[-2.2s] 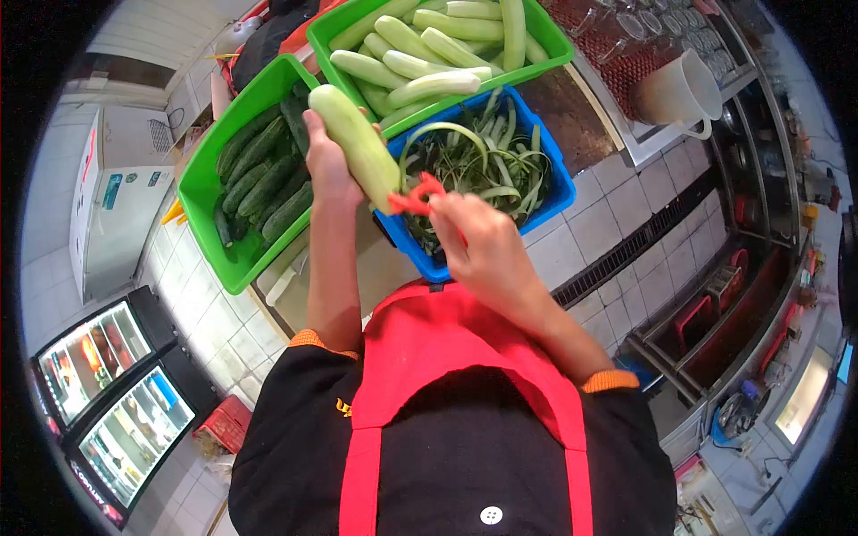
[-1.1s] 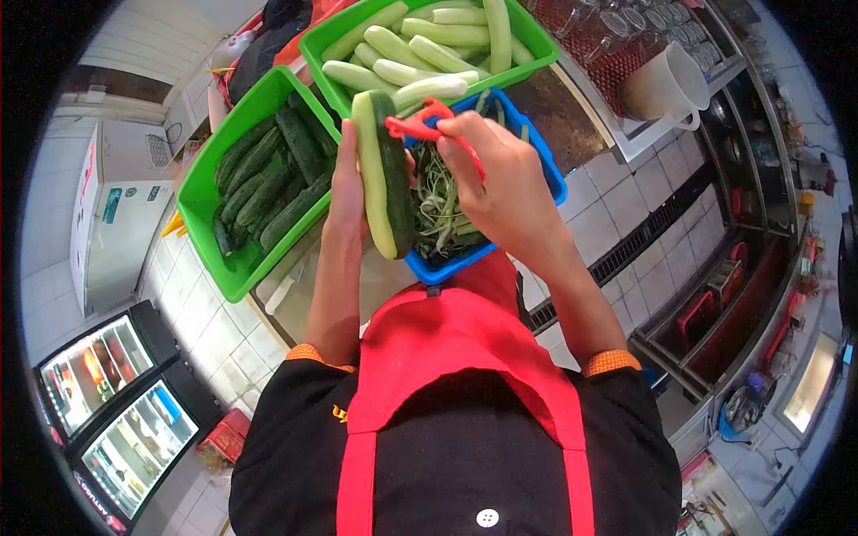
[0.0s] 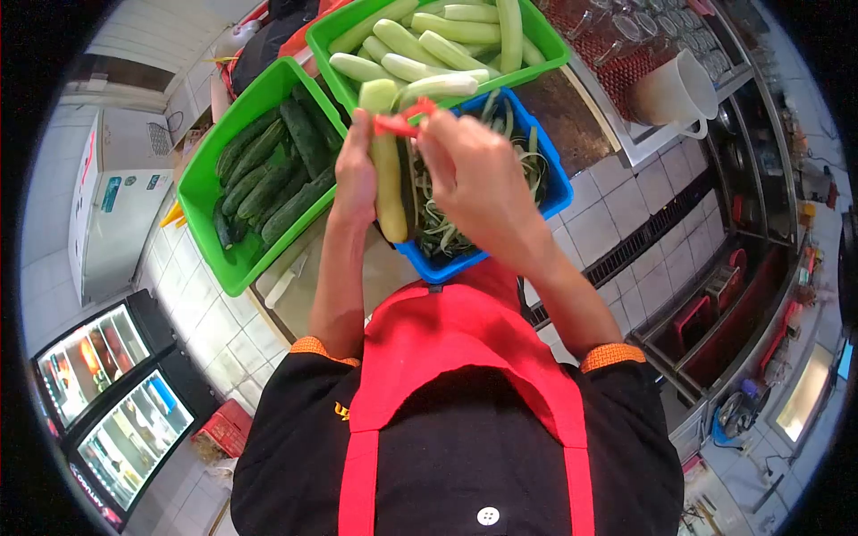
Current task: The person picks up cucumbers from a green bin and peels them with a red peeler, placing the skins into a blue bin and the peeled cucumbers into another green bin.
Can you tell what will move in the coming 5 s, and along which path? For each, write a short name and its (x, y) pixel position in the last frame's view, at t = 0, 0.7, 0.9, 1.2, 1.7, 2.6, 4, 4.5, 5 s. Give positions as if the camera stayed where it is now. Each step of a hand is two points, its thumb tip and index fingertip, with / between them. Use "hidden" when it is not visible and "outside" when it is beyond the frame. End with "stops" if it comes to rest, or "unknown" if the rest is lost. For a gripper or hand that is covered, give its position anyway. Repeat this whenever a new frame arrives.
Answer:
red peeler: (406, 122) (420, 210) (444, 207) (452, 130) (418, 176) (407, 118) (392, 59) (417, 217) (470, 224)
cucumber: (386, 161) (362, 143) (372, 139) (410, 165) (376, 142) (386, 143) (384, 151) (334, 107) (407, 57)
left hand: (350, 106)/(395, 108) (307, 109)/(350, 99) (311, 96)/(368, 89) (375, 106)/(418, 112) (331, 101)/(377, 104) (356, 114)/(374, 90) (347, 108)/(400, 110) (281, 83)/(325, 60) (326, 37)/(353, 37)
right hand: (430, 138)/(435, 131) (439, 232)/(439, 223) (461, 230)/(462, 221) (474, 150)/(477, 137) (442, 192)/(445, 185) (430, 130)/(436, 123) (418, 79)/(425, 72) (433, 223)/(437, 215) (489, 230)/(488, 225)

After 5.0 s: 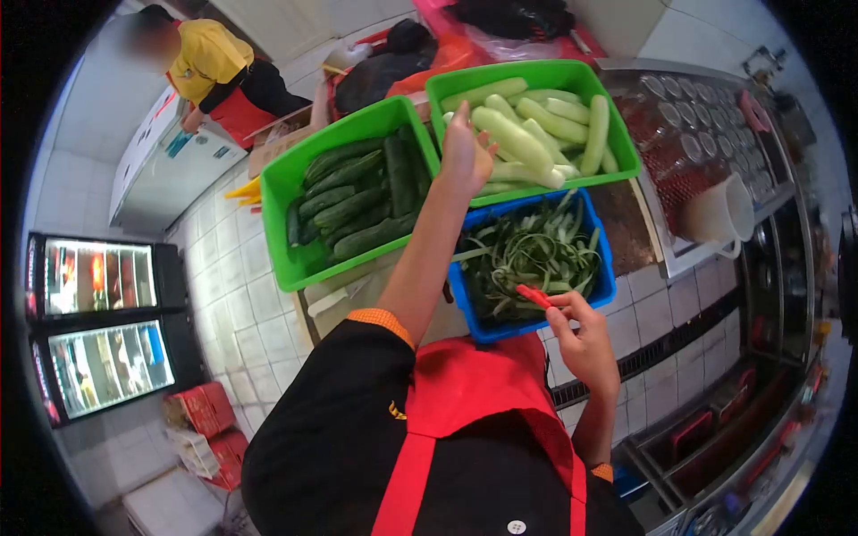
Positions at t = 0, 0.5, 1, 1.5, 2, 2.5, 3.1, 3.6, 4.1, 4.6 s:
red peeler: (536, 297) (537, 290) (523, 226) (491, 194) (521, 233) (553, 176) (475, 292) (524, 159) (518, 197) (485, 297)
cucumber: (512, 138) (484, 116) stops
cucumber: (399, 176) (401, 169) (441, 191) (466, 209) (486, 196) (507, 222) (443, 171) (484, 212) (476, 201) (460, 182)
left hand: (459, 100)/(476, 106) (412, 166)/(378, 137) (407, 132)/(451, 151) (443, 143)/(475, 158) (458, 138)/(503, 147) (498, 185)/(521, 191) (410, 143)/(454, 144) (468, 167)/(494, 172) (463, 166)/(490, 178) (429, 150)/(466, 162)
right hand: (550, 306)/(549, 302) (553, 299)/(552, 295) (537, 247)/(541, 233) (508, 214)/(512, 208) (515, 257)/(530, 245) (566, 200)/(568, 189) (490, 301)/(493, 294) (538, 175)/(543, 174) (530, 214)/(534, 213) (504, 306)/(510, 305)

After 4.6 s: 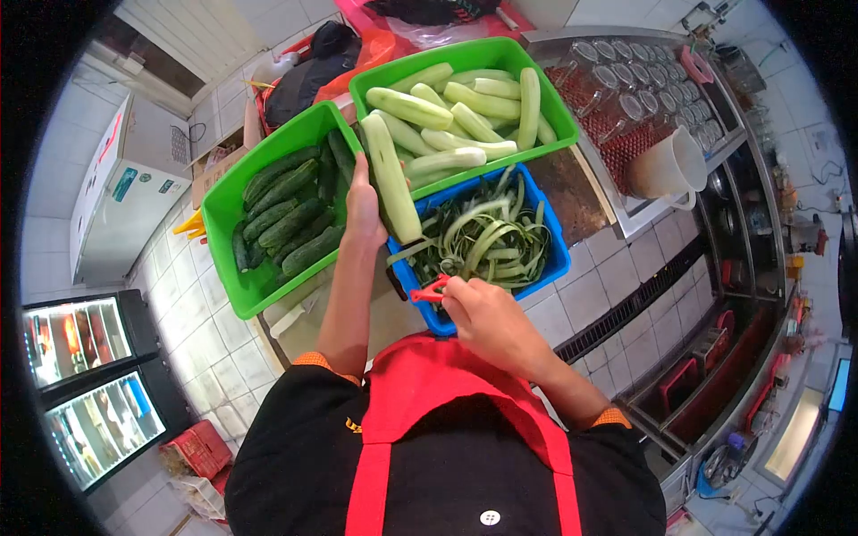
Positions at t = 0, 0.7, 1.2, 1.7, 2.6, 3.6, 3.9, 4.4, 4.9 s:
red peeler: (432, 291) (468, 228) (466, 148) (425, 273) (448, 169) (470, 150) (440, 226) (467, 159) (445, 281)
cucumber: (391, 178) (415, 194) (425, 214) (375, 181) (416, 199) (435, 217) (410, 199) (437, 213) (399, 197)
left hand: (355, 152)/(394, 158) (402, 153)/(429, 169) (415, 162)/(445, 177) (343, 148)/(379, 135) (393, 155)/(425, 162) (418, 164)/(449, 174) (379, 154)/(415, 158) (419, 163)/(446, 170) (362, 161)/(404, 163)
right hand: (452, 297)/(459, 295) (494, 246)/(499, 241) (489, 165)/(492, 155) (445, 284)/(450, 281) (467, 191)/(474, 189) (493, 170)/(496, 163) (461, 246)/(465, 243) (486, 181)/(491, 175) (465, 292)/(467, 285)

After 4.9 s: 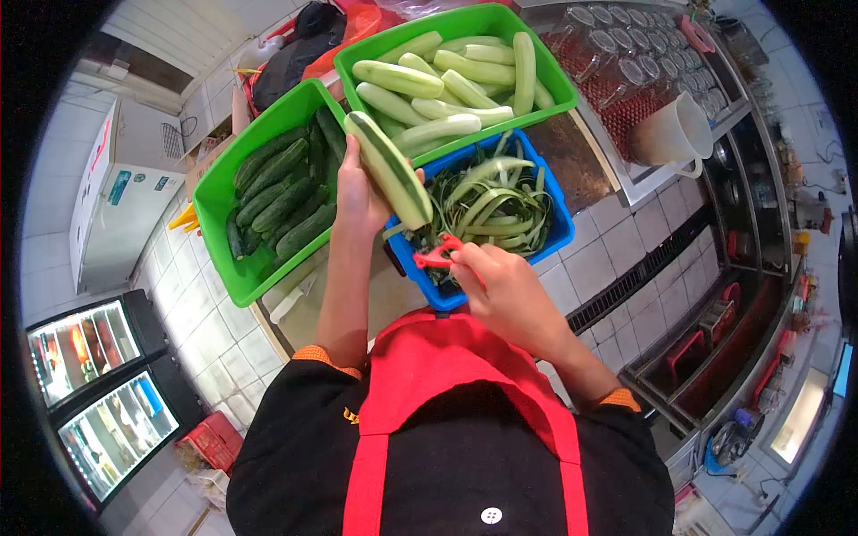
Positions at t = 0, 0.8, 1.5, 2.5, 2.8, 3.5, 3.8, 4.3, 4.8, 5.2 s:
red peeler: (440, 255) (430, 270) (459, 262) (431, 218) (449, 185) (440, 199) (433, 191) (463, 233) (508, 248) (500, 256)
cucumber: (389, 169) (380, 163) (390, 160) (386, 166) (401, 167) (401, 172) (402, 177) (397, 164) (423, 96) (431, 111)
left hand: (348, 134)/(393, 134) (347, 133)/(387, 129) (369, 121)/(390, 124) (362, 127)/(398, 128) (375, 125)/(409, 119) (369, 127)/(419, 124) (370, 131)/(413, 129) (358, 121)/(385, 117) (365, 97)/(391, 102) (285, 156)/(258, 147)
right hand: (462, 266)/(463, 258) (451, 274)/(454, 269) (483, 280)/(486, 274) (449, 236)/(454, 234) (471, 205)/(477, 200) (464, 221)/(471, 216) (458, 209)/(463, 202) (477, 256)/(476, 245) (526, 259)/(526, 254) (518, 267)/(517, 261)

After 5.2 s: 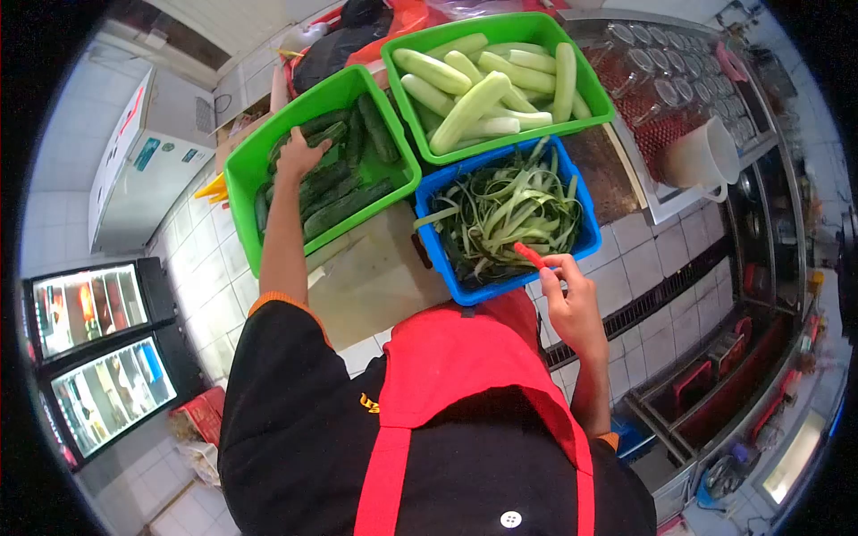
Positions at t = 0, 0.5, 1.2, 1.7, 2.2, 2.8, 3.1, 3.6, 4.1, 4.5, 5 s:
red peeler: (530, 255) (533, 229) (527, 110) (525, 123) (478, 229) (493, 138) (461, 239) (475, 141) (502, 194) (519, 125) (467, 229)
cucumber: (312, 145) (325, 115) (485, 168) (476, 172) (433, 128) (468, 178) (422, 143) (460, 163) (452, 150) (482, 182) (434, 151)
left hand: (323, 138)/(296, 125) (318, 104)/(332, 103) (456, 129)/(480, 125) (448, 135)/(474, 131) (403, 101)/(439, 94) (447, 123)/(478, 137) (385, 106)/(427, 112) (432, 111)/(451, 114) (429, 97)/(468, 112) (473, 116)/(498, 131) (398, 104)/(443, 112)
right hand: (547, 267)/(546, 261) (550, 242)/(546, 235) (534, 145)/(541, 131) (534, 156)/(538, 142) (495, 246)/(496, 235) (513, 163)/(517, 158) (478, 256)/(478, 251) (491, 167)/(495, 163) (519, 216)/(519, 203) (538, 150)/(542, 144) (486, 246)/(487, 236)

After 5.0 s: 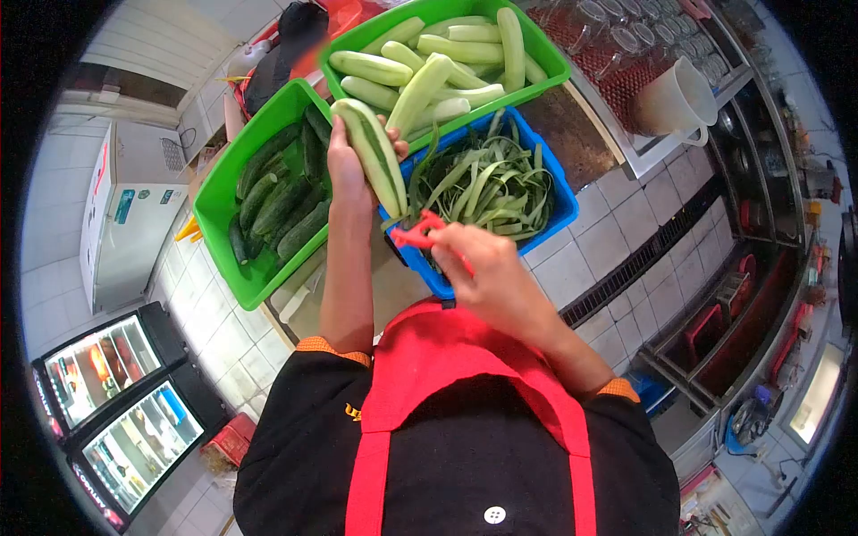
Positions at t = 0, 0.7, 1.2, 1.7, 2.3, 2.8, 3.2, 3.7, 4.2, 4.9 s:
red peeler: (420, 232) (416, 163) (452, 170) (440, 125) (443, 110) (446, 236) (466, 109) (453, 136) (458, 144) (446, 180)
cucumber: (373, 157) (395, 167) (401, 162) (410, 173) (419, 178) (391, 148) (438, 173) (433, 166) (409, 153) (398, 146)
left hand: (332, 114)/(379, 111) (358, 109)/(398, 107) (371, 99)/(417, 117) (391, 110)/(428, 125) (398, 119)/(431, 118) (354, 116)/(398, 117) (408, 127)/(445, 131) (404, 129)/(431, 120) (374, 117)/(415, 112) (363, 111)/(390, 99)
right hand: (442, 246)/(442, 234) (440, 184)/(442, 176) (478, 193)/(476, 181) (460, 150)/(461, 139) (464, 137)/(466, 124) (469, 258)/(469, 247) (484, 134)/(485, 123) (470, 159)/(472, 151) (477, 173)/(477, 157) (471, 201)/(470, 192)

